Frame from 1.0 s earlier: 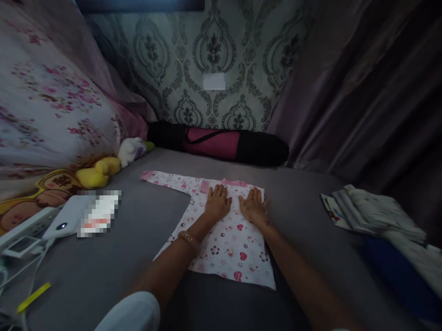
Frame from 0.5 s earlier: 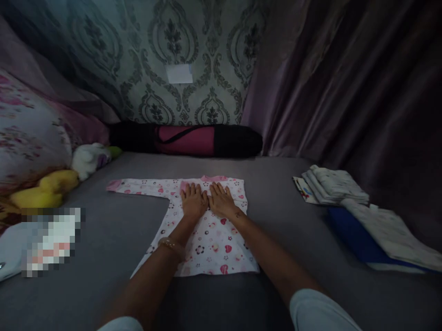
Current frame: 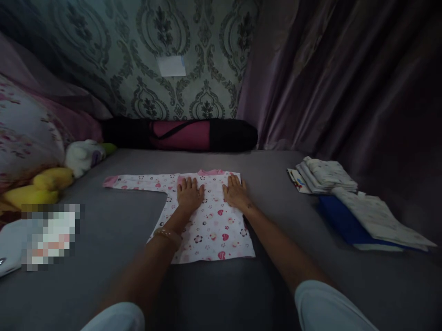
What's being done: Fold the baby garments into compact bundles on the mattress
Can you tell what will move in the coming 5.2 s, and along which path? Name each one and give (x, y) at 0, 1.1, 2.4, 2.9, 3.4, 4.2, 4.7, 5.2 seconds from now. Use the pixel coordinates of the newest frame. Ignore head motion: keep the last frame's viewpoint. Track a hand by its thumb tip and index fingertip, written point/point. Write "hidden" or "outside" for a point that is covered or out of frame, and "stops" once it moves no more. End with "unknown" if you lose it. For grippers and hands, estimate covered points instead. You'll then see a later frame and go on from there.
right hand: (225, 185)/(230, 177) (231, 187)/(233, 178) (172, 187)/(179, 178) (171, 188)/(176, 178) (170, 189)/(176, 178) (221, 167)/(207, 171) (227, 165)/(219, 172) unknown

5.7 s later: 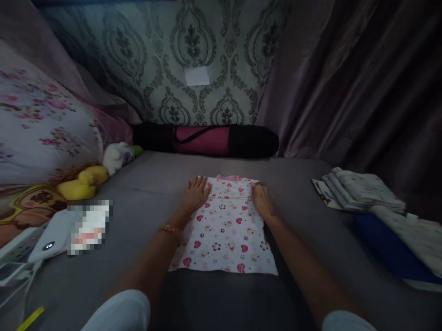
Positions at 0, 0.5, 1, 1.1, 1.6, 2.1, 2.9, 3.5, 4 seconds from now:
left hand: (208, 187)/(206, 178) (207, 186)/(207, 177) (209, 189)/(208, 181) (209, 188)/(207, 180) (209, 188)/(207, 180) (218, 198)/(215, 187) (223, 286)/(224, 251) (163, 264)/(163, 251) (174, 252)/(167, 255)
right hand: (255, 188)/(254, 187) (217, 189)/(216, 179) (216, 195)/(220, 185) (220, 195)/(224, 185) (237, 196)/(240, 187) (237, 208)/(234, 197) (236, 282)/(227, 253) (274, 289)/(262, 284) (269, 261)/(273, 267)

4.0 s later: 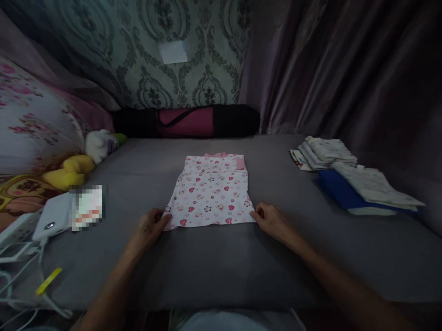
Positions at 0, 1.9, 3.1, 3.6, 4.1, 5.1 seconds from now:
white and pink patterned baby shirt: (212, 190) (218, 206) (218, 183) stops
right hand: (252, 212)/(255, 216) (276, 225)/(270, 226) (249, 166)/(250, 172) (250, 160)/(250, 164) (250, 164)/(250, 170) (263, 196)/(263, 199)

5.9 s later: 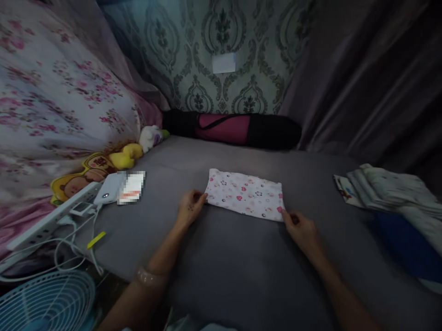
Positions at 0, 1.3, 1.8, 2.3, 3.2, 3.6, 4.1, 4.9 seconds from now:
white and pink patterned baby shirt: (244, 194) (245, 203) (246, 203) (248, 202) (243, 201) stops
left hand: (206, 194)/(203, 196) (207, 203)/(202, 207) (231, 196)/(233, 189) (236, 195)/(233, 185) (236, 197)/(226, 183) (231, 193)/(220, 182) (227, 191)/(220, 182) (217, 196)/(214, 187)
right hand: (282, 211)/(284, 220) (287, 219)/(294, 235) (282, 192)/(282, 196) (285, 193)/(286, 195) (250, 201)/(253, 189) (261, 197)/(265, 189) (266, 197)/(271, 189) (262, 199)/(266, 189)

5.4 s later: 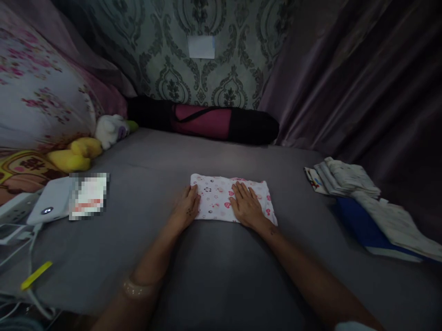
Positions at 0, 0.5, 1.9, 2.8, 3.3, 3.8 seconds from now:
left hand: (198, 196)/(196, 186) (195, 195)/(196, 185) (180, 191)/(184, 183) (189, 193)/(192, 185) (221, 194)/(228, 188) (234, 190)/(231, 183)
right hand: (231, 199)/(233, 186) (217, 192)/(219, 180) (193, 193)/(197, 181) (226, 184)/(224, 172) (264, 186)/(267, 199) (259, 193)/(262, 196)

